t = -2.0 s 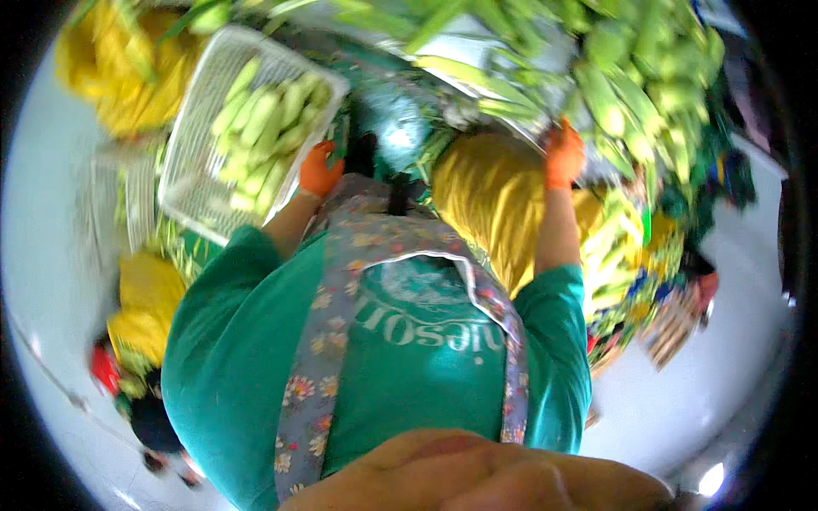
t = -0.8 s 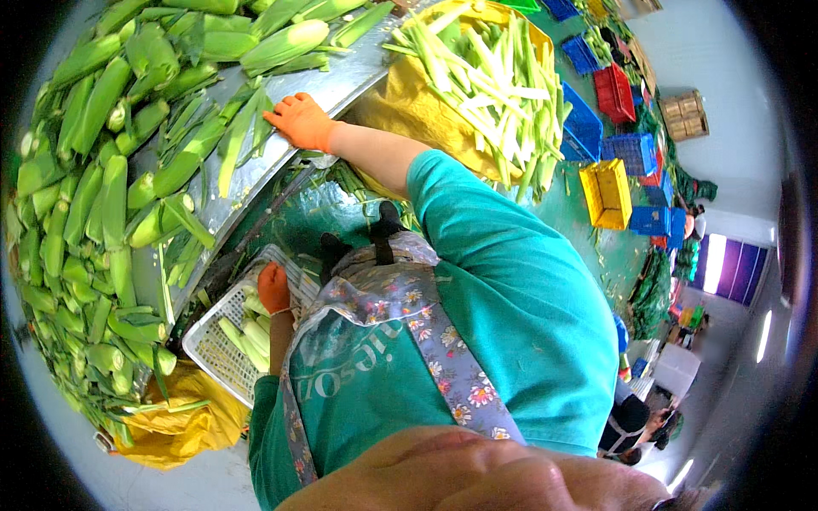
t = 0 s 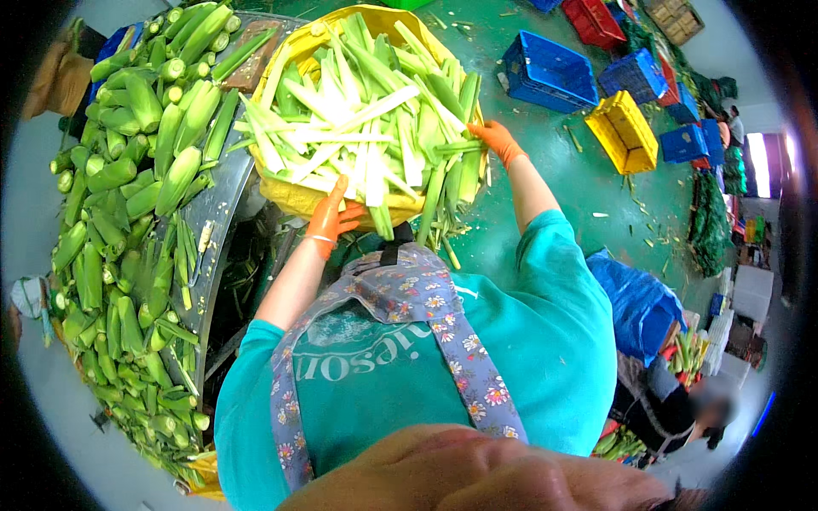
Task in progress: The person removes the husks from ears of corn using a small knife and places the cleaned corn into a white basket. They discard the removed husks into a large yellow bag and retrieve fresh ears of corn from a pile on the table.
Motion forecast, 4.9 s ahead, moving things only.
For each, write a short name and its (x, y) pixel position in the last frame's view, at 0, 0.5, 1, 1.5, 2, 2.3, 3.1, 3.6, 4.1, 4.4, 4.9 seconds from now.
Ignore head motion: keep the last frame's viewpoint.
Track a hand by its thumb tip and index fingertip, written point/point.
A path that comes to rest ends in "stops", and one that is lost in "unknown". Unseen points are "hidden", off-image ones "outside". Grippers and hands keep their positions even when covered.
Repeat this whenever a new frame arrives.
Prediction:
large yellow bag of husks: (364, 121) (366, 113) (355, 109) (388, 127) (380, 129) (401, 143) (385, 146) (369, 163) (352, 159) (382, 153) (357, 114)
left hand: (341, 179)/(350, 191) (274, 205)/(281, 206) (254, 176)/(243, 180) (367, 186)/(349, 161) (287, 136)/(275, 137) (337, 184)/(330, 179) (356, 147)/(324, 109) (310, 224)/(301, 223) (260, 244)/(262, 236) (279, 250)/(285, 246) (279, 233)/(289, 253)
right hand: (469, 127)/(476, 130) (486, 43)/(483, 52) (452, 57)/(459, 44) (409, 157)/(385, 119) (407, 155)/(393, 122) (403, 190)/(380, 162) (401, 159)/(383, 136) (497, 143)/(509, 137) (475, 95)/(460, 82) (517, 81)/(505, 72) (498, 79)/(493, 78)

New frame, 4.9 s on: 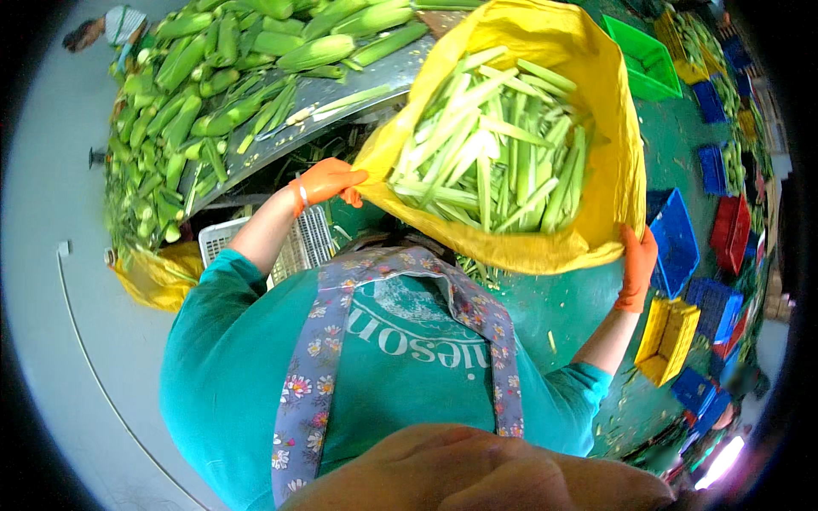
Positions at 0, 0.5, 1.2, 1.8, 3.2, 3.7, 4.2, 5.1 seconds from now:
large yellow bag of husks: (505, 141) (486, 136) stops
ear of corn: hidden hidden outside (323, 10) (374, 96) (383, 54) (398, 0) (406, 90)
strip of corn husk: hidden hidden hidden hidden hidden (375, 93) (397, 190) hidden
left hand: (362, 176)/(355, 196) (376, 122)/(366, 109) (285, 145)/(288, 138) (329, 58)/outside (360, 121)/(412, 103) (405, 10)/(442, 42) outside (405, 114)/(437, 82)
right hand: (626, 226)/(624, 219) (519, 133)/(532, 106) outside (329, 11)/outside (380, 117)/(384, 108) (364, 108)/(371, 108) (486, 167)/(490, 154) (421, 93)/(436, 82)

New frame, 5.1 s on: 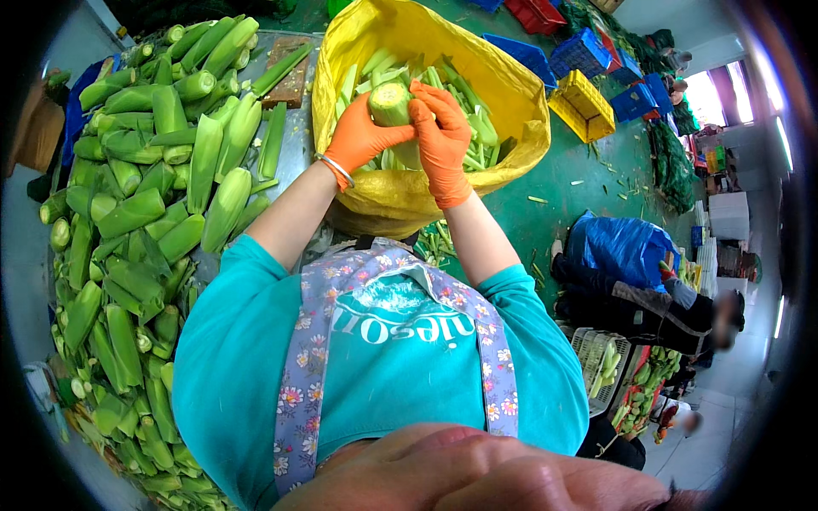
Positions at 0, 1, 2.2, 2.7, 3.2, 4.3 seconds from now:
ear of corn: (394, 118) (383, 109) (382, 102) (371, 119) (386, 130) (392, 149)
pale green corn husk: hidden (423, 100) hidden (457, 105) hidden hidden
left hand: (418, 129)/(403, 96) (400, 121)/(393, 104) (396, 126)/(383, 94) (363, 128)/(354, 82) (370, 116)/(370, 79) (401, 149)/(406, 98)
right hand: (411, 108)/(414, 92) (442, 86)/(432, 88) (409, 101)/(411, 99) (492, 97)/(484, 97) (385, 116)/(381, 95) (403, 126)/(401, 120)

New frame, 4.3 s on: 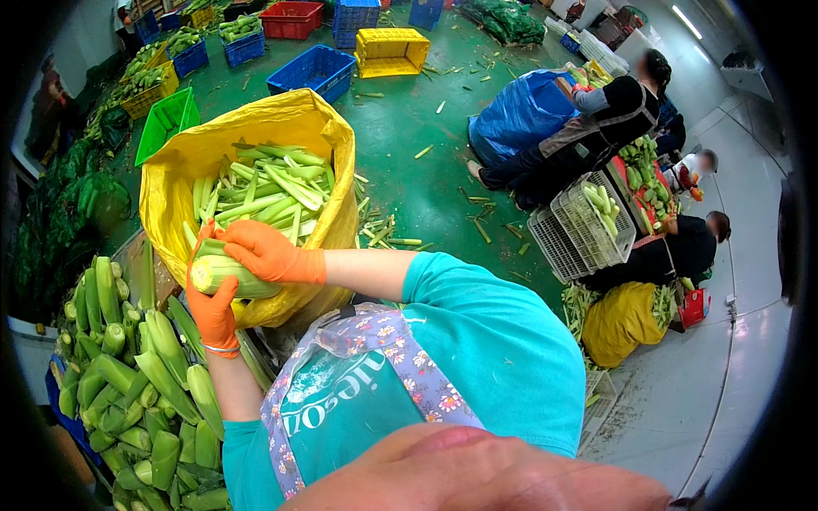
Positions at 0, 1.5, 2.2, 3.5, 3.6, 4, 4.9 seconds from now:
ear of corn: (235, 276) (211, 271) (204, 248) (235, 368) (270, 408) (327, 467) (461, 439)
left hand: (232, 277)/(208, 233) (189, 284)/(175, 256) (225, 259)/(221, 243) (223, 370)/(223, 357) (253, 410)/(257, 399) (310, 456)/(323, 459) (448, 421)/(458, 423)
right hand: (227, 251)/(225, 247) (223, 273)/(203, 232) (231, 256)/(218, 222) (260, 223)/(244, 215) (267, 225)/(252, 221) (266, 243)/(252, 241) (273, 297)/(257, 300)

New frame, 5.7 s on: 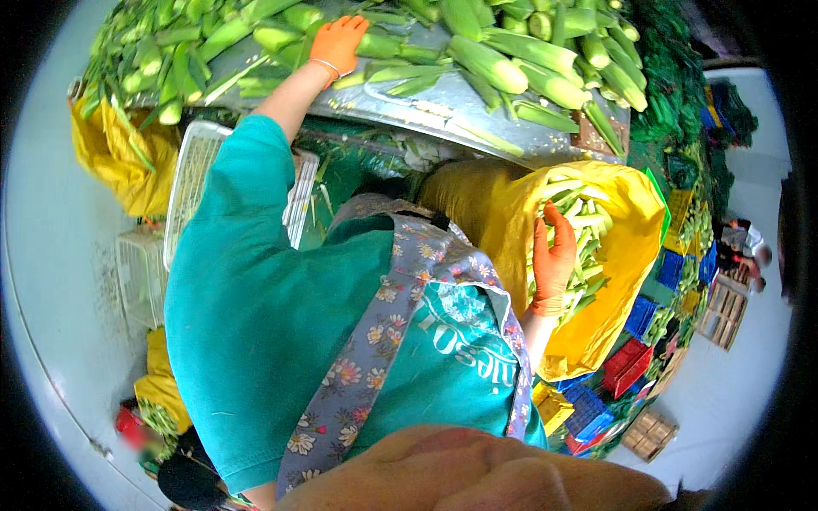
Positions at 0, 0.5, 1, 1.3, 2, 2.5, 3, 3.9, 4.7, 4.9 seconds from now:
ear of corn: (364, 45) (499, 63) (576, 227) (590, 250) (596, 249) (587, 251) (592, 194) (594, 231) (589, 243) (593, 244)
left hand: (349, 47)/(362, 23) (495, 101)/(498, 56) (548, 249)/(573, 208) (560, 266)/(592, 228) (590, 252)/(601, 243) (609, 214)/(605, 243) (620, 164)/(611, 183) (621, 212)/(615, 218) (565, 265)/(591, 253) (566, 266)/(590, 254)
right hand: (541, 226)/(550, 210) (571, 204)/(587, 184) (598, 255)/(614, 248) (605, 280)/(631, 273) (588, 276)/(603, 278) (598, 266)/(607, 266) (594, 234)/(594, 225) (615, 251)/(624, 248) (598, 267)/(603, 267) (599, 264)/(599, 261)

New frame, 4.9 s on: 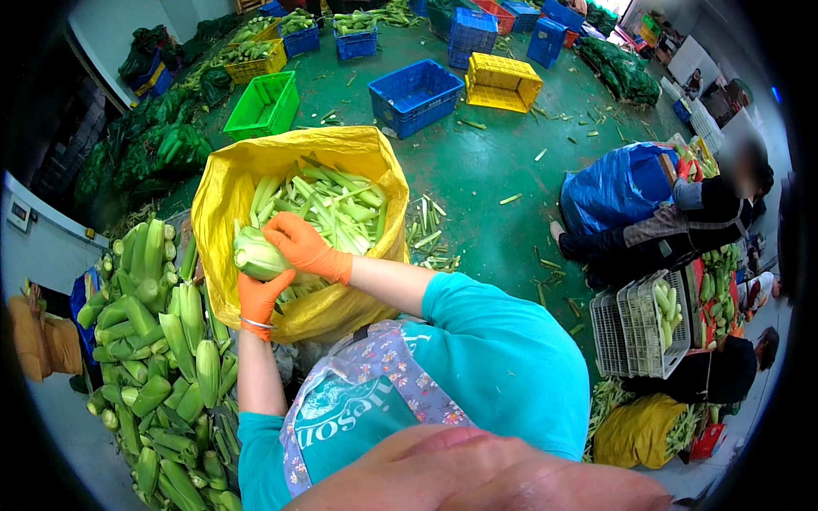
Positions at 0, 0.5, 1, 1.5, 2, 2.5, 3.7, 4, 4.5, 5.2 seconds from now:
ear of corn: (261, 255) (275, 244) (221, 268) (266, 270) (279, 267) (265, 265) (302, 449) (324, 457) (288, 453) (302, 335)
small knife: (268, 415) (268, 415) (268, 415) (268, 415) (268, 415) (268, 415) (268, 415) (268, 415) (222, 404) (272, 318)
pale green corn husk: hidden (291, 231) (344, 169) hidden hidden hidden hidden hidden hidden hidden
left hand: (292, 273)/(272, 247) (290, 265)/(267, 239) (197, 283)/(197, 271) (252, 266)/(242, 242) (283, 262)/(261, 232) (251, 259)/(239, 252) (295, 437)/(284, 442) (314, 447)/(310, 444) (282, 442)/(277, 431) (311, 319)/(302, 301)
right hand: (271, 239)/(270, 236) (289, 220)/(282, 227) (348, 161)/(342, 154) (264, 254)/(252, 240) (277, 243)/(274, 236) (300, 204)/(296, 201) (275, 308)/(250, 292) (271, 388)/(255, 384) (244, 389)/(233, 382) (307, 305)/(299, 292)

